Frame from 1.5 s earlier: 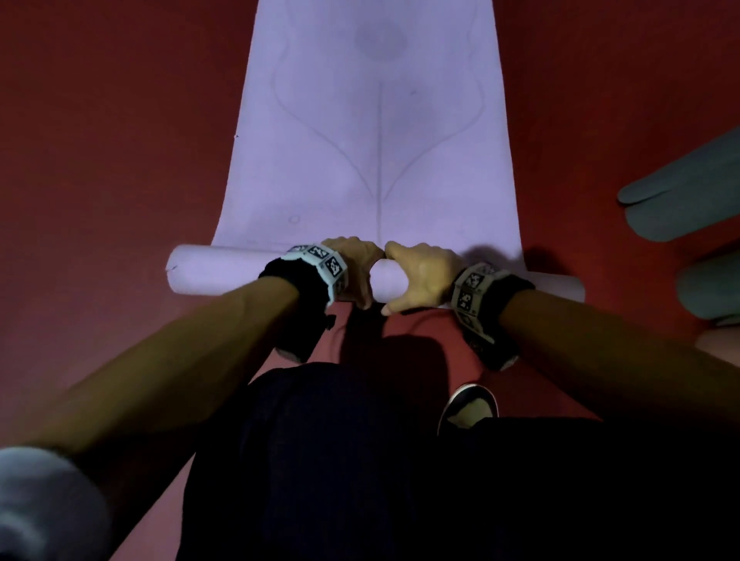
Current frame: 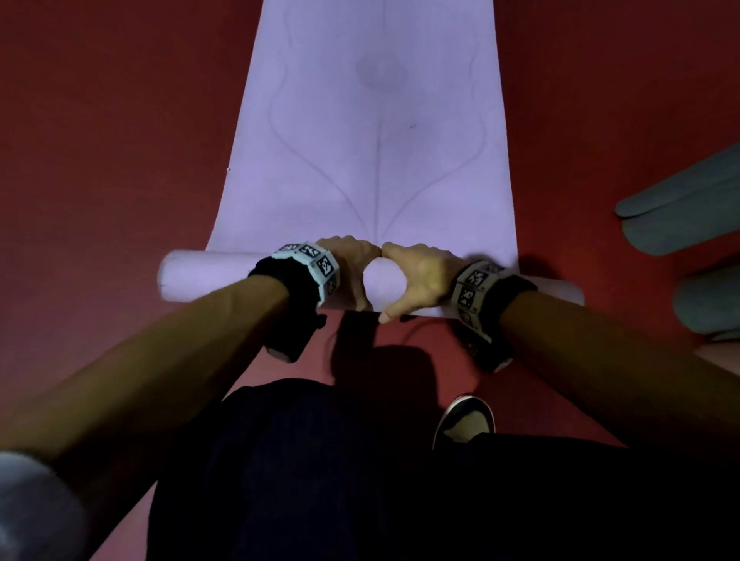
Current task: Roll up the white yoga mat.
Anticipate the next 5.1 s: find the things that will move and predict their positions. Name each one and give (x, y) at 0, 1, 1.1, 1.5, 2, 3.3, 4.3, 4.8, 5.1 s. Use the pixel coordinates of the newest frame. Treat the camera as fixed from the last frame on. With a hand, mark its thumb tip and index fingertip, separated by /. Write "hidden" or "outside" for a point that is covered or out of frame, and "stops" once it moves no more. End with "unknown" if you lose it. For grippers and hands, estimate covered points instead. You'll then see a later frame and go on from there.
pale lilac-white yoga mat: (372, 168) (383, 164) (384, 167) (383, 167) (375, 163) (382, 179) (380, 183) stops
left hand: (364, 307)/(377, 273) (369, 313)/(383, 284) (371, 317)/(386, 283) (375, 315)/(396, 273) (366, 312)/(384, 273) (374, 330)/(389, 271) (365, 336)/(376, 281) (368, 334)/(381, 284) (366, 332)/(376, 297)
right hand: (383, 321)/(389, 268) (395, 323)/(398, 268) (393, 322)/(396, 269) (394, 324)/(400, 266) (386, 327)/(392, 271) (395, 325)/(393, 274) (389, 336)/(384, 282) (386, 336)/(382, 286) (382, 346)/(386, 290)

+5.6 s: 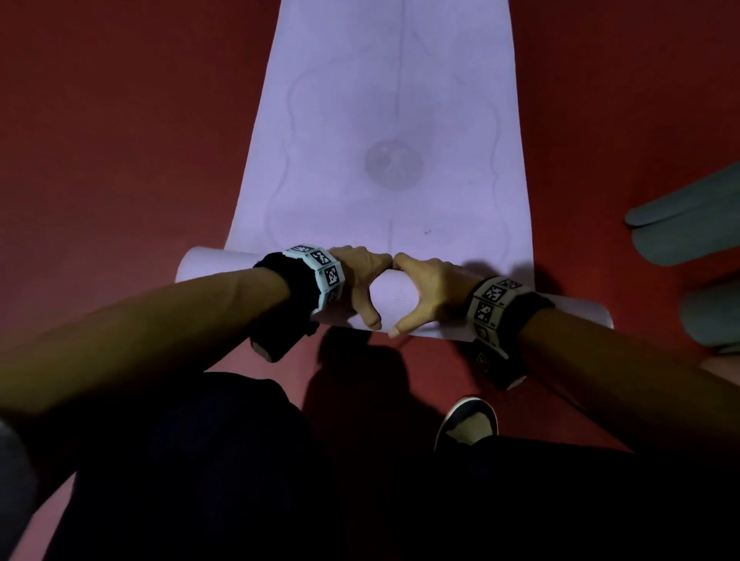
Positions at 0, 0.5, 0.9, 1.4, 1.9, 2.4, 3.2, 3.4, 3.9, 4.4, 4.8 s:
pale lilac-white yoga mat: (391, 179) (389, 189) (388, 186) (387, 189) (387, 194) (388, 193) (384, 202) (385, 198) (387, 204) (388, 207) (387, 212)
left hand: (375, 324)/(389, 281) (362, 319)/(371, 284) (372, 332)/(374, 279) (373, 337)/(379, 286) (364, 330)/(378, 293) (370, 314)/(385, 289) (371, 342)/(377, 298) (369, 339)/(379, 286) (373, 351)/(382, 294) (361, 338)/(366, 296) (372, 357)/(366, 309)
right hand: (392, 336)/(393, 278) (391, 339)/(391, 282) (394, 332)/(399, 290) (386, 330)/(391, 290) (385, 337)/(386, 294) (392, 334)/(397, 288) (399, 340)/(399, 292) (392, 340)/(396, 289) (395, 352)/(398, 297) (389, 360)/(392, 307) (387, 369)/(389, 315)

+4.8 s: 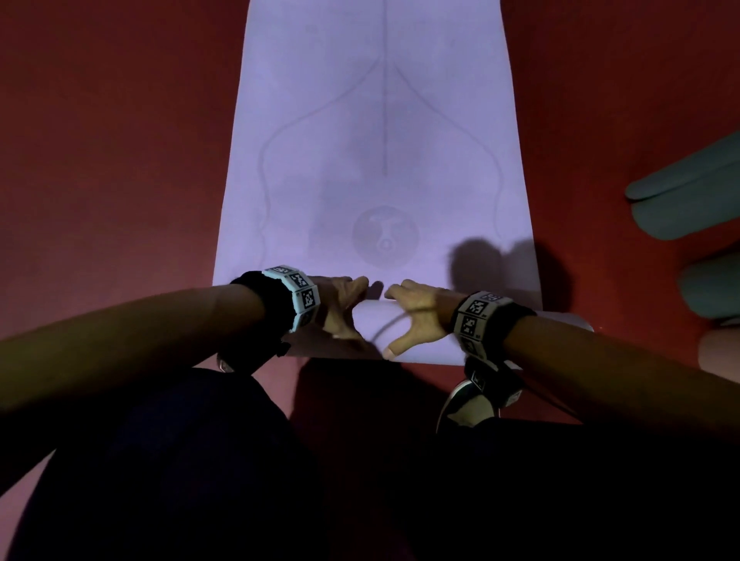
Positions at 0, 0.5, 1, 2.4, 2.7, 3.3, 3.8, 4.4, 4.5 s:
pale lilac-white yoga mat: (380, 194) (382, 191) (381, 211) (381, 215) (384, 211) (383, 210) (383, 214) stops
left hand: (370, 345)/(363, 296) (363, 326)/(362, 274) (356, 342)/(354, 311) (367, 332)/(371, 287) (377, 324)/(365, 270) (380, 312)/(365, 247) (369, 314)/(355, 281) (369, 311)/(360, 281) (374, 309)/(364, 263)
right hand: (386, 355)/(387, 300) (391, 333)/(401, 278) (390, 350)/(406, 323) (380, 321)/(388, 283) (390, 322)/(396, 280) (403, 298)/(409, 251) (391, 304)/(397, 268) (392, 307)/(396, 271) (393, 297)/(399, 263)

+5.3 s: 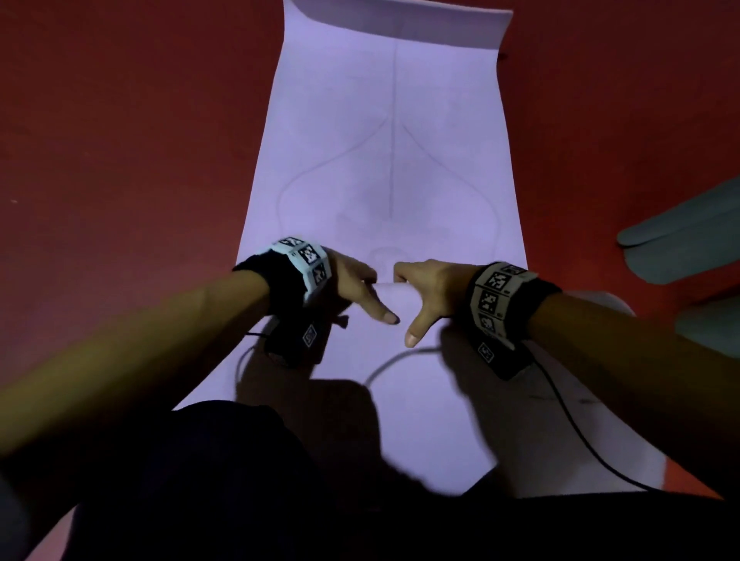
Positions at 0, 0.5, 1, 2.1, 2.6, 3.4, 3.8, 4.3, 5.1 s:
pale lilac-white yoga mat: (391, 264) (392, 266) (392, 268) (393, 232) (397, 251) (414, 253) stops
left hand: (385, 332)/(374, 306) (384, 343)/(373, 299) (380, 343)/(362, 312) (377, 253)/(367, 224) (386, 237)/(380, 188) (411, 279)/(395, 231) (397, 282)/(394, 247) (409, 285)/(405, 247) (404, 283)/(405, 247)
right hand: (406, 341)/(403, 290) (410, 335)/(412, 296) (406, 333)/(408, 310) (410, 269)/(413, 207) (413, 242)/(426, 193) (444, 272)/(446, 248) (430, 278)/(435, 239) (432, 282)/(437, 261) (414, 284)/(420, 247)

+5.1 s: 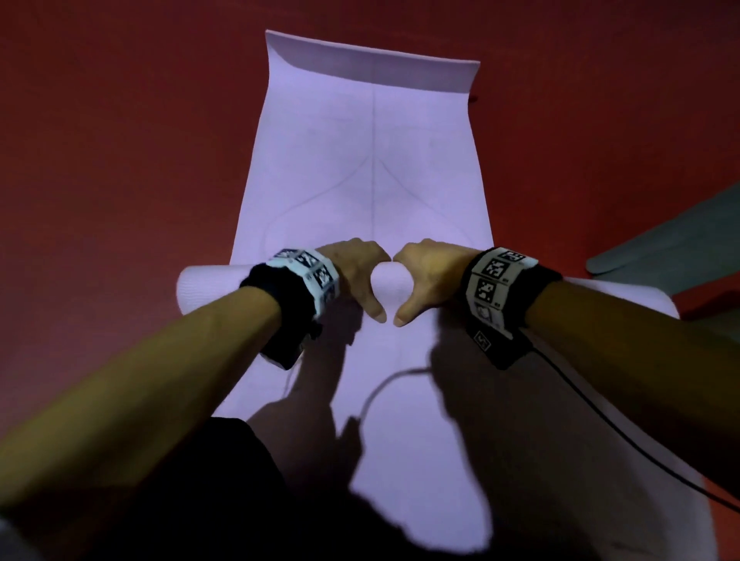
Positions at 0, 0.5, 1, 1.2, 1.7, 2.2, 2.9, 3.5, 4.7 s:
pale lilac-white yoga mat: (391, 291) (387, 297) (383, 300) (386, 301) (387, 301) (379, 302) (380, 295) (379, 304) (377, 318)
left hand: (384, 322)/(385, 286) (377, 333)/(383, 295) (374, 332)/(374, 298) (380, 341)/(377, 298) (381, 342)/(376, 297) (365, 339)/(366, 315) (374, 337)/(371, 286) (363, 354)/(373, 329) (368, 377)/(376, 341)
right hand: (393, 323)/(399, 286) (390, 332)/(395, 301) (388, 335)/(391, 302) (394, 337)/(399, 313) (398, 335)/(394, 313) (385, 351)/(388, 313) (394, 334)/(393, 298) (391, 352)/(385, 316) (394, 378)/(379, 346)

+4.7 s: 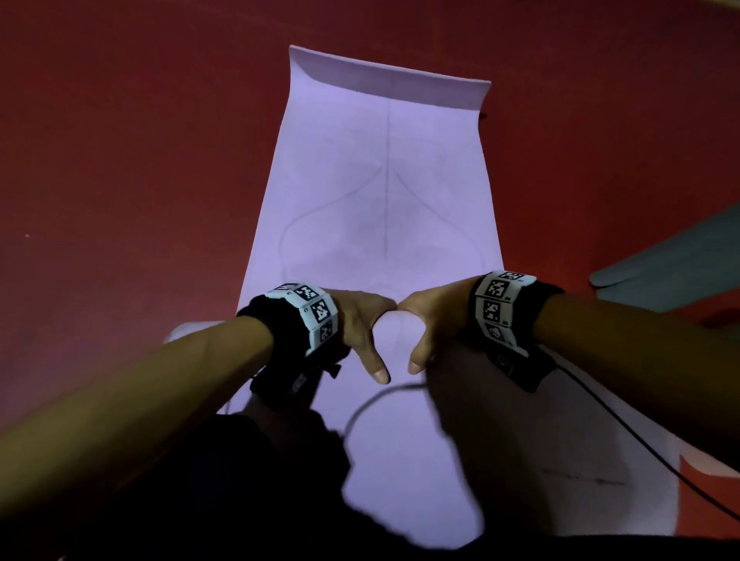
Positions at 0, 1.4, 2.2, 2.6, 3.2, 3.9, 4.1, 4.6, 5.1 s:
pale lilac-white yoga mat: (395, 317) (393, 311) (390, 314) (389, 314) (392, 311) (394, 290) (393, 299) (416, 426) (417, 473)
left hand: (386, 371)/(393, 339) (390, 416)/(398, 378) (385, 426)/(400, 389) (392, 431)/(379, 392) (396, 427)/(400, 390) (405, 406)/(407, 375) (408, 444)/(402, 398) outside/(431, 477) outside
right hand: (411, 373)/(395, 344) (408, 386)/(410, 362) (406, 417)/(404, 383) (406, 417)/(404, 392) (414, 408)/(410, 384) (423, 394)/(413, 368) (429, 427)/(420, 384) outside/(427, 496) outside

